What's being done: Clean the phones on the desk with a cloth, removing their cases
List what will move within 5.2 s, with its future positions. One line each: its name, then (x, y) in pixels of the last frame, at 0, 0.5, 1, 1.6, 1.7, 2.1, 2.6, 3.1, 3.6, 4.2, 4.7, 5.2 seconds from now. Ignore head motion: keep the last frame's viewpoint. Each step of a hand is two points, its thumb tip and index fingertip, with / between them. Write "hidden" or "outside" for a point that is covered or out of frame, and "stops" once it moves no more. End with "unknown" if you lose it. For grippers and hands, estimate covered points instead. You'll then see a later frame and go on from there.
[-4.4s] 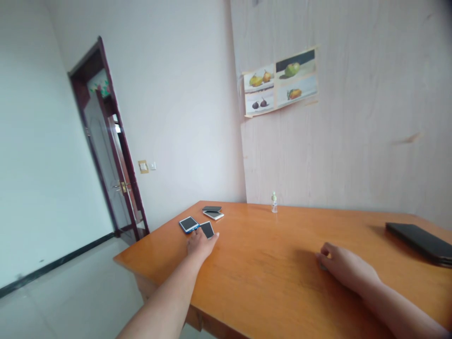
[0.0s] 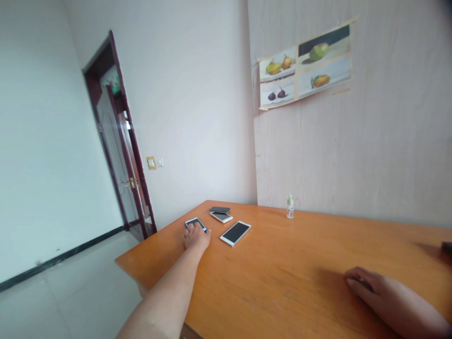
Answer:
white-backed phone: (196, 225) (196, 225) hidden hidden hidden hidden hidden hidden hidden (320, 247) stops
blue phone case: (196, 227) (196, 226) (195, 226) (287, 230) (297, 239) (308, 246) (298, 243) (297, 243) (301, 248) (306, 240) (275, 233) (268, 238)
left hand: (209, 231)/(200, 228) (209, 226)/(203, 230) (191, 222)/(189, 222) (265, 224)/(265, 228) (275, 229)/(276, 233) (284, 233)/(287, 235) (288, 240)/(283, 232) (285, 239)/(278, 231) (293, 244)/(284, 233) (300, 255)/(288, 233) (265, 227)/(266, 235) (265, 235)/(255, 229)

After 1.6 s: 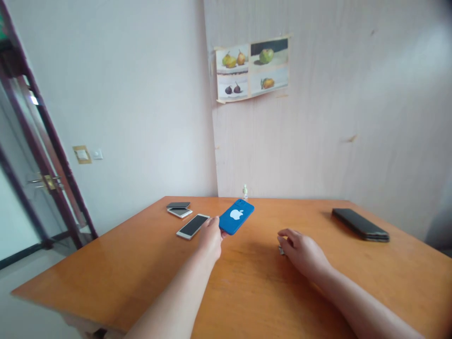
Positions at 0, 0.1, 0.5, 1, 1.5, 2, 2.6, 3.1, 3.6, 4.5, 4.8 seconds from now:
white-backed phone: hidden hidden hidden hidden hidden hidden (256, 227) (259, 227) (260, 228) (255, 235) (254, 239)
blue phone case: (236, 217) (243, 223) (250, 227) (244, 226) (243, 227) (246, 230) (250, 223) (228, 221) (223, 227) (220, 225) (220, 225)
left hand: (220, 214)/(220, 218) (228, 218)/(229, 221) (235, 220)/(238, 221) (237, 226)/(234, 219) (235, 225)/(231, 219) (241, 228)/(236, 220) (246, 236)/(239, 219) (220, 217)/(222, 224) (221, 224)/(213, 220) (254, 256)/(247, 232) (253, 257)/(245, 240)
right hand: (281, 238)/(278, 238) (278, 237)/(275, 240) (273, 225)/(268, 234) (260, 222)/(260, 226) (269, 221)/(260, 220) (263, 226)/(261, 233) (277, 216)/(268, 226) (280, 216)/(269, 225) (282, 215)/(270, 225) (277, 217)/(268, 229) (266, 226)/(263, 230)

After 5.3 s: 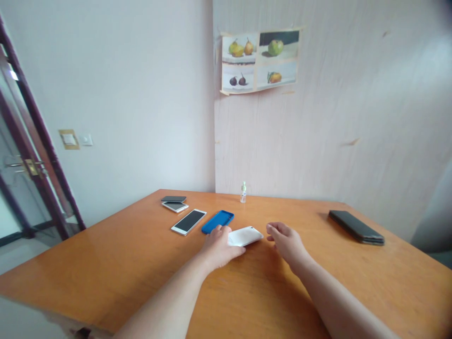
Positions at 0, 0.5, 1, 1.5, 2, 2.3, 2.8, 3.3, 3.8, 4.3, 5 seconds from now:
white-backed phone: (243, 237) (246, 241) (248, 242) (253, 244) (255, 247) (254, 248) (253, 246) (254, 245) (251, 248) stops
small grey patterned cloth: (284, 249) (284, 249) (284, 247) (284, 244) (268, 238) (269, 237) (268, 236) (266, 234) (265, 232) (273, 235) (261, 236)
left hand: (244, 251)/(233, 236) (247, 258)/(236, 239) (249, 258)/(237, 244) (251, 260)/(241, 249) (256, 264)/(248, 248) (255, 263)/(246, 251) (243, 264)/(244, 244) (247, 263)/(245, 236) (246, 264)/(246, 238) (247, 266)/(244, 241) (244, 266)/(236, 250)
right hand: (268, 227)/(266, 229) (279, 222)/(276, 226) (281, 240)/(279, 234) (285, 241)/(281, 241) (267, 238)/(265, 240) (268, 239)/(266, 237) (253, 250)/(249, 255) (250, 251)/(244, 247) (255, 241)/(252, 245) (256, 241)/(253, 245) (258, 243)/(255, 248)

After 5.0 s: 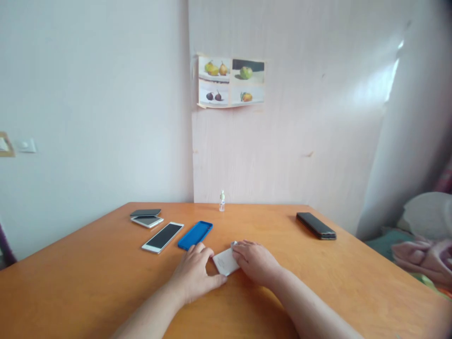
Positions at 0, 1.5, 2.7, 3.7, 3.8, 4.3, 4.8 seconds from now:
white-backed phone: (229, 260) (230, 262) (234, 254) (233, 255) (234, 254) (235, 253) (237, 251)
small grey patterned cloth: (235, 246) (239, 242) (219, 259) (237, 253) (226, 260) (220, 259) (216, 256)
left hand: (222, 279)/(214, 263) (227, 281)/(216, 264) (222, 273)/(214, 263) (223, 273)/(219, 261) (223, 271)/(219, 261) (220, 271)/(218, 261) (218, 273)/(216, 248)
right hand: (235, 253)/(234, 258) (238, 254)/(236, 245) (222, 279)/(215, 263) (232, 274)/(233, 266) (222, 286)/(221, 272) (220, 278)/(215, 267) (220, 273)/(211, 262)

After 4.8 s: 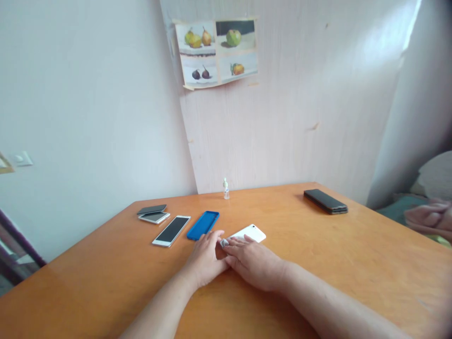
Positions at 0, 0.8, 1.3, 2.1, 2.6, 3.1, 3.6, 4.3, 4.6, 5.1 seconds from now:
white-backed phone: (246, 235) (237, 243) (238, 243) (243, 238) (244, 236) (243, 239) (242, 240) (242, 241) (241, 240) (235, 244)
small grey patterned cloth: (225, 243) (247, 224) (251, 223) (231, 240) (222, 239) (229, 242) (236, 243) (236, 244) (236, 240) (233, 233)
left hand: (229, 258)/(225, 235) (231, 258)/(225, 232) (231, 260)/(225, 234) (233, 260)/(229, 245) (231, 260)/(222, 228) (232, 260)/(224, 232) (234, 260)/(229, 247) (235, 261)/(229, 246) (233, 261)/(227, 237) (233, 260)/(224, 229)
right hand: (230, 259)/(220, 250) (244, 238)/(242, 227) (249, 237)/(247, 226) (243, 256)/(229, 244) (228, 251)/(220, 242) (235, 264)/(227, 244) (244, 261)/(236, 248) (243, 255)/(237, 252) (239, 254)/(234, 247) (236, 246)/(233, 237)

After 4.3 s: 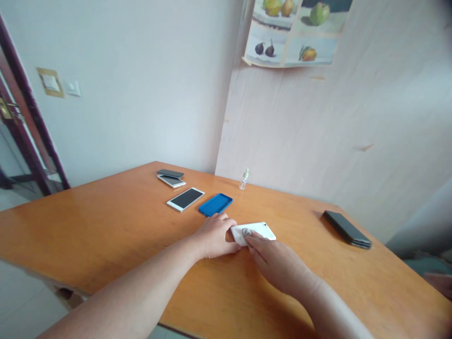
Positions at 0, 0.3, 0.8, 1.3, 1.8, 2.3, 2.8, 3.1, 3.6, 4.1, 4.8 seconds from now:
small grey patterned cloth: (247, 233) (248, 229) (245, 222) (255, 220) (265, 223) (265, 226) (262, 235) (256, 241) (263, 237) (268, 231) (253, 228)
left hand: (241, 248)/(238, 232) (239, 247)/(237, 223) (239, 246)/(237, 214) (238, 247)/(238, 219) (240, 248)/(238, 232) (241, 248)/(238, 232) (241, 240)/(234, 220) (242, 250)/(241, 233) (238, 244)/(241, 232) (237, 244)/(241, 231) (236, 243)/(240, 224)
right hand: (253, 246)/(245, 240) (248, 243)/(242, 235) (245, 235)/(242, 225) (253, 235)/(253, 222) (257, 239)/(262, 225) (264, 240)/(262, 230) (264, 236)/(261, 236) (259, 238)/(261, 241) (267, 238)/(266, 239) (269, 233)/(266, 236) unknown

